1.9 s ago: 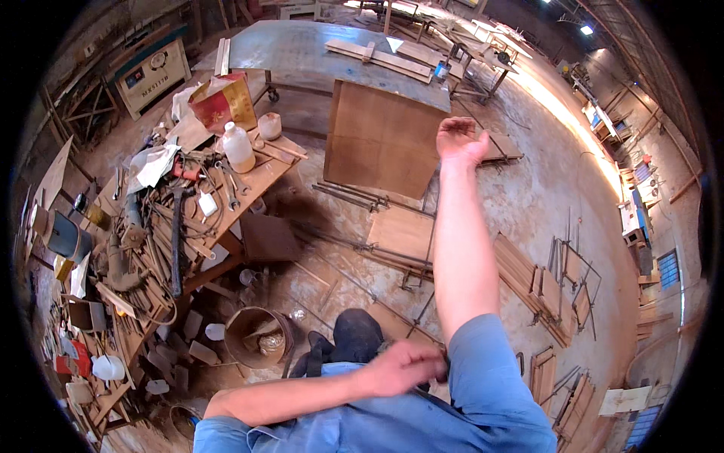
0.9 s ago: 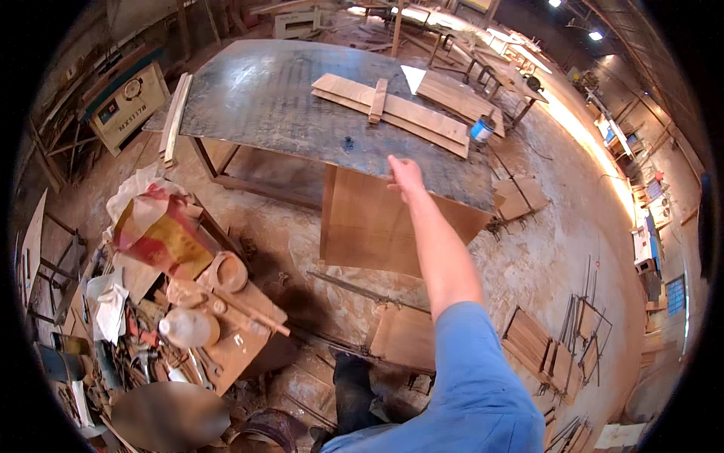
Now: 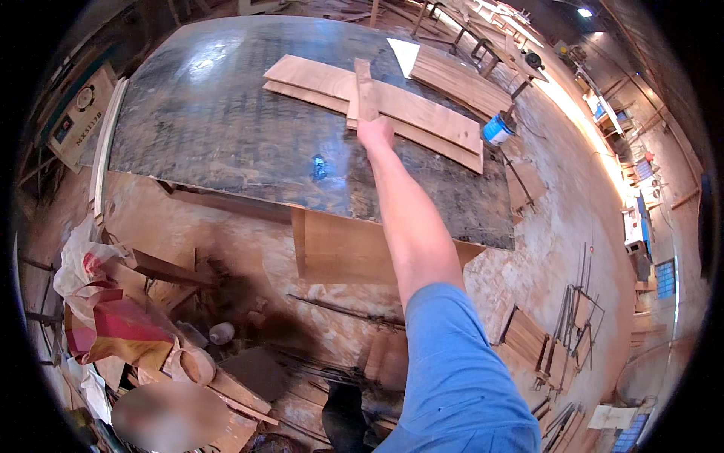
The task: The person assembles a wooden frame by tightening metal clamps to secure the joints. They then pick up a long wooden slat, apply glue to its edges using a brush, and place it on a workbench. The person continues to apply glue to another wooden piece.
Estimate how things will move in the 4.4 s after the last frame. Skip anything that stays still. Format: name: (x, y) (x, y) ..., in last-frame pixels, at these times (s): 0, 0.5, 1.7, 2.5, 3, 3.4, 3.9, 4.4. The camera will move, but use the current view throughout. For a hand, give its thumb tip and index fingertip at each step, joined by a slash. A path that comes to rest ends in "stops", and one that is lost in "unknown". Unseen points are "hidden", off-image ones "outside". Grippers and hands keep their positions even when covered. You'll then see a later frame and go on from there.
short wooden slat: (365, 94) (351, 258) outside outside outside outside outside outside
right hand: (358, 118)/(368, 126) (337, 346)/(332, 328) outside outside outside outside outside outside

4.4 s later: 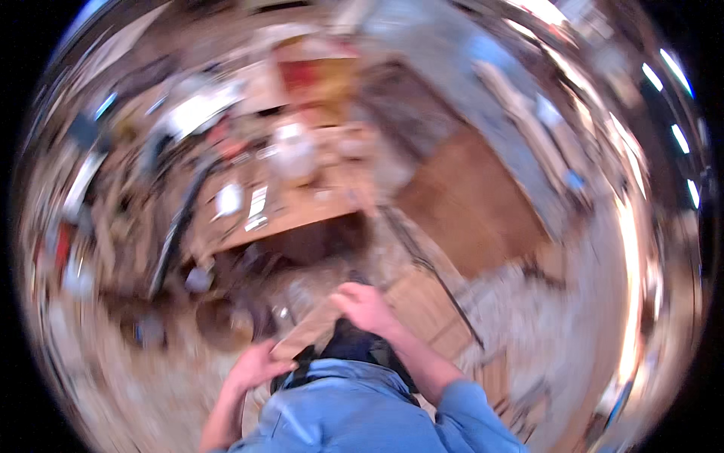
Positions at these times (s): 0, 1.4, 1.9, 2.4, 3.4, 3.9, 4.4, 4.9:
short wooden slat: (305, 331) outside outside (101, 374) (87, 347) (80, 335) (81, 340) (82, 344)
dark-handled glue brush: hidden hidden hidden (93, 268) (94, 272) (69, 284) (69, 301) (67, 305)
left hand: (300, 367)/(283, 351) outside outside (108, 397)/(108, 392) (92, 374)/(88, 366) (85, 361)/(79, 352) (87, 366)/(79, 357) (87, 368)/(81, 359)
right hand: (335, 296)/(336, 291) (160, 405)/(167, 403) (102, 347)/(107, 347) (88, 255)/(95, 257) (91, 267)/(95, 268) (66, 274)/(67, 276) (68, 298)/(69, 297) (66, 302)/(67, 301)

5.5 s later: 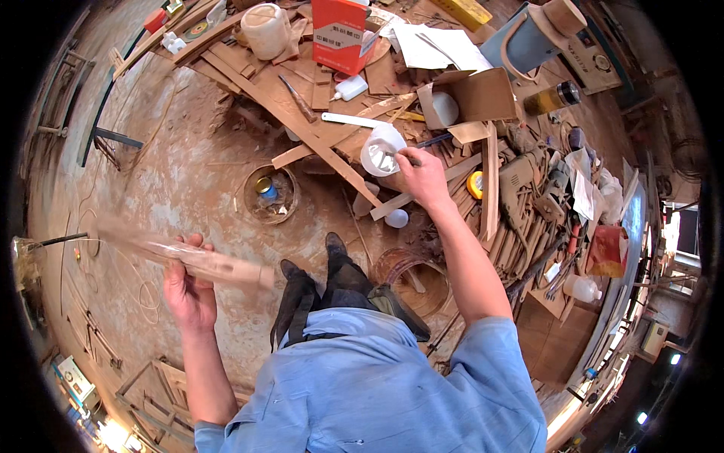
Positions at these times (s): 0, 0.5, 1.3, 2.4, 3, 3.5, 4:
short wooden slat: (187, 258) (200, 239) (183, 258) (202, 254) (164, 261) (233, 244) (248, 282)
dark-handled glue brush: (407, 161) (401, 191) (361, 218) (290, 253) (303, 258) (329, 207) (326, 220)
left hand: (172, 262)/(181, 238) (194, 244)/(191, 224) (197, 255)/(186, 234) (183, 249)/(197, 248) (176, 249)/(173, 249) (235, 294)/(234, 279) (242, 303)/(254, 295)
right hand: (400, 156)/(403, 151) (437, 187)/(427, 190) (387, 214)/(378, 213) (314, 278)/(302, 271) (325, 280)/(314, 273) (374, 202)/(355, 202) (348, 215)/(337, 215)

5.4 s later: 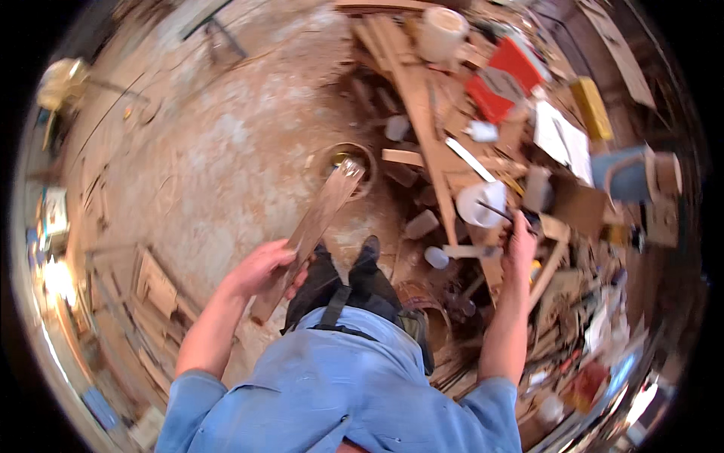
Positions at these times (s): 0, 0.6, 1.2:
short wooden slat: (309, 234) (219, 280) (219, 383)
left hand: (292, 252)/(309, 257) (221, 289)/(235, 285) (226, 389)/(225, 384)
right hand: (519, 212)/(511, 216) (453, 215)/(442, 223) (241, 308)/(248, 311)

